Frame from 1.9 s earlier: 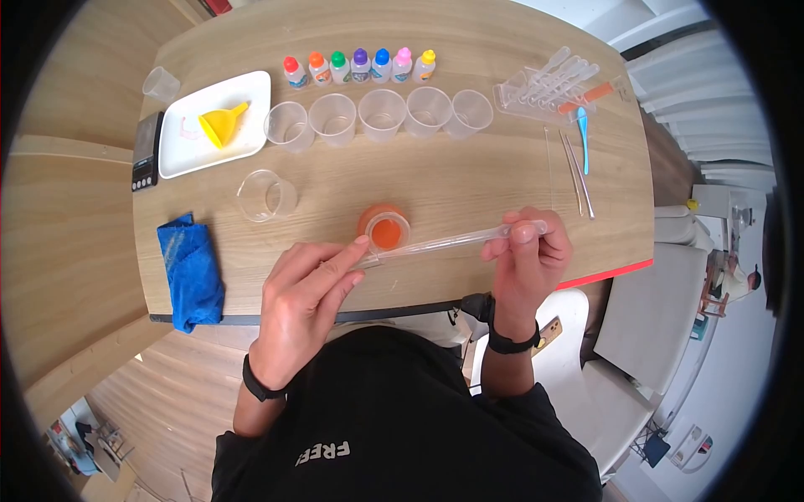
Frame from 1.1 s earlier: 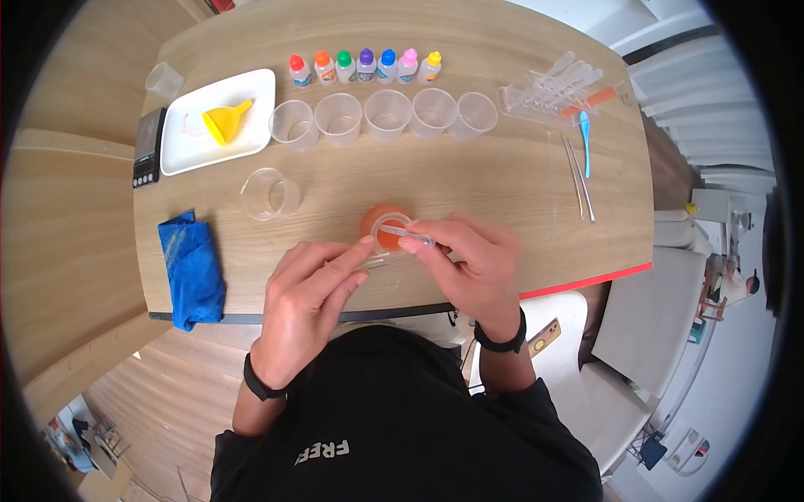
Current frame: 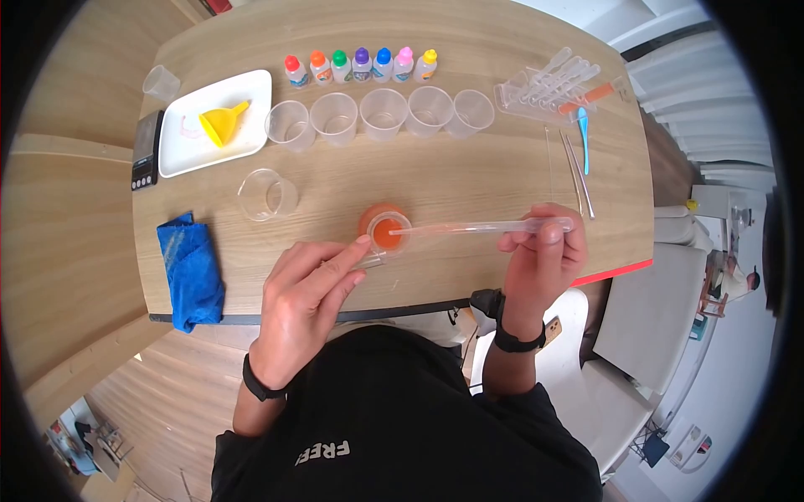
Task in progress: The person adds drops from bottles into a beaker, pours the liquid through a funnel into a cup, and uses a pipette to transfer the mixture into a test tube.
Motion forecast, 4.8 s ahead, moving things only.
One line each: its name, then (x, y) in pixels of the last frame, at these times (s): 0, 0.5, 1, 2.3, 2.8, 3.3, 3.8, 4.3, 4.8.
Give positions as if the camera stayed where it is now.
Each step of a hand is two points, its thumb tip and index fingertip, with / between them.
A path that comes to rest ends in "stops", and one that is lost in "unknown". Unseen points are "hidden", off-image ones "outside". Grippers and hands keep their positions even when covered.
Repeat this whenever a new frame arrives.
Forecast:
clear plastic pipette: (486, 227) (470, 238) (429, 240) (406, 234) (470, 236) (474, 246) (468, 239) (402, 234) (407, 233)
right hand: (545, 226)/(531, 211) (521, 226)/(509, 221) (434, 249)/(451, 229) (397, 241)/(405, 223) (511, 243)/(507, 221) (525, 237)/(513, 224) (495, 246)/(504, 229) (401, 241)/(408, 228) (397, 240)/(406, 220)

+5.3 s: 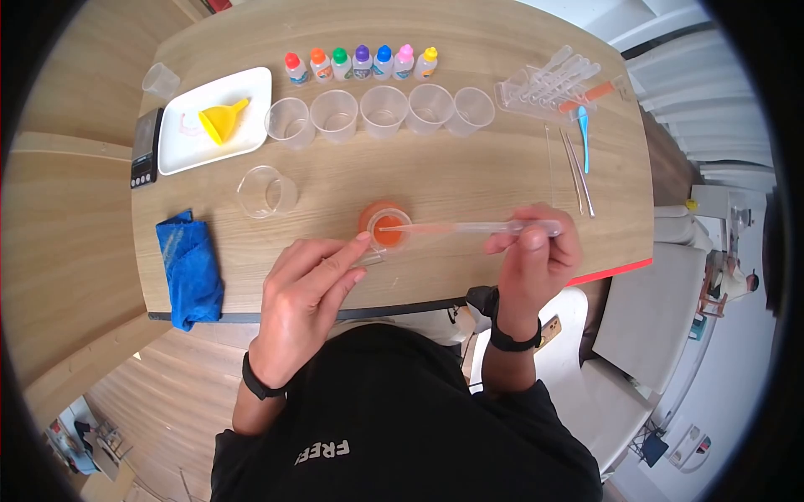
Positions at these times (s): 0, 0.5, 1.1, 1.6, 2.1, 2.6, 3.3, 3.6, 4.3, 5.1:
clear plastic pipette: (474, 227) (473, 237) (427, 243) (403, 232) (408, 234) (473, 228) (465, 243) (490, 237) (398, 236) (440, 243)
right hand: (524, 230)/(515, 211) (524, 230)/(510, 222) (430, 257)/(447, 236) (399, 244)/(405, 230) (398, 246)/(409, 225) (528, 232)/(519, 214) (514, 239)/(507, 234) (537, 246)/(536, 229) (397, 246)/(405, 236) (443, 255)/(459, 232)

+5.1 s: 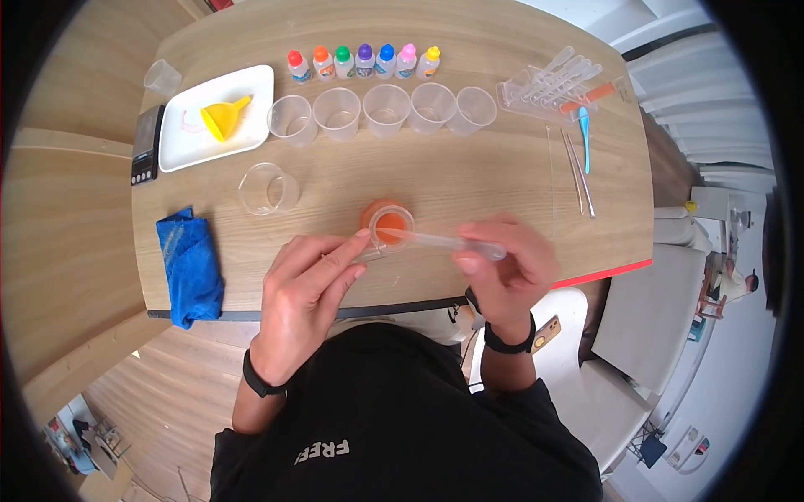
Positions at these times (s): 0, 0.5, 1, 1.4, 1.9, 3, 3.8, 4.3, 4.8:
clear plastic pipette: (443, 241) (487, 237) (481, 244) (421, 240) (405, 231) (488, 225) (456, 233) (405, 231) (408, 237)
right hand: (446, 253)/(462, 230) (552, 237)/(534, 216) (539, 246)/(525, 230) (414, 254)/(426, 234) (402, 241)/(409, 230) (559, 218)/(534, 204) (479, 242)/(492, 221) (401, 243)/(409, 230) (399, 245)/(409, 225)

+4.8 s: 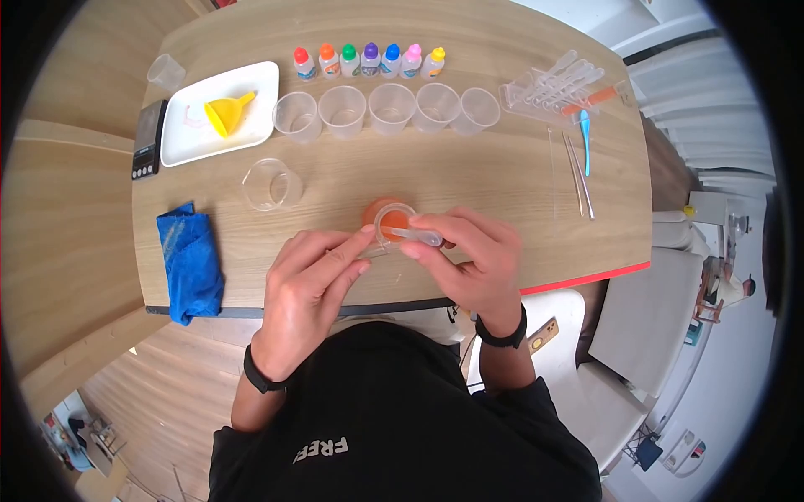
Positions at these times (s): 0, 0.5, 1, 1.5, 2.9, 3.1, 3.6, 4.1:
clear plastic pipette: (413, 235) (486, 221) (469, 231) (494, 231) (422, 230) (453, 233) (488, 226) (472, 248)
right hand: (403, 242)/(415, 223) (547, 220)/(532, 203) (521, 218)/(512, 214) (543, 238)/(536, 223) (414, 241)/(424, 218) (462, 243)/(473, 221) (558, 221)/(536, 205) (522, 250)/(519, 233)

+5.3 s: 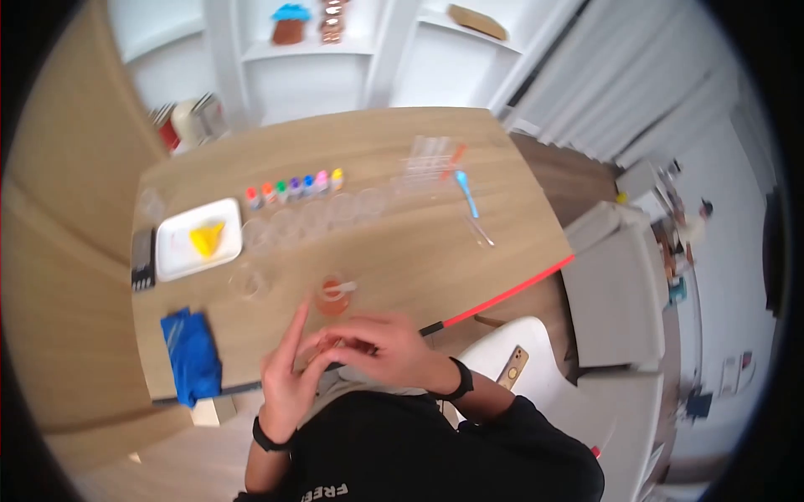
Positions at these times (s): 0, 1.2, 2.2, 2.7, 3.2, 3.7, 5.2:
clear test tube: (324, 343) (460, 146) (446, 161) stops
left hand: (331, 352)/(299, 299) (310, 346)/(310, 341) (293, 352)/(293, 342) (237, 343)/(238, 335) (317, 330)/(309, 312) (298, 347)/(287, 323) (300, 345)/(294, 324)
right hand: (331, 360)/(325, 329) (474, 133)/(477, 129) (458, 143)/(462, 129) (459, 190)/(458, 175) (339, 300)/(338, 273) (349, 278)/(349, 263) (348, 287)/(351, 273)

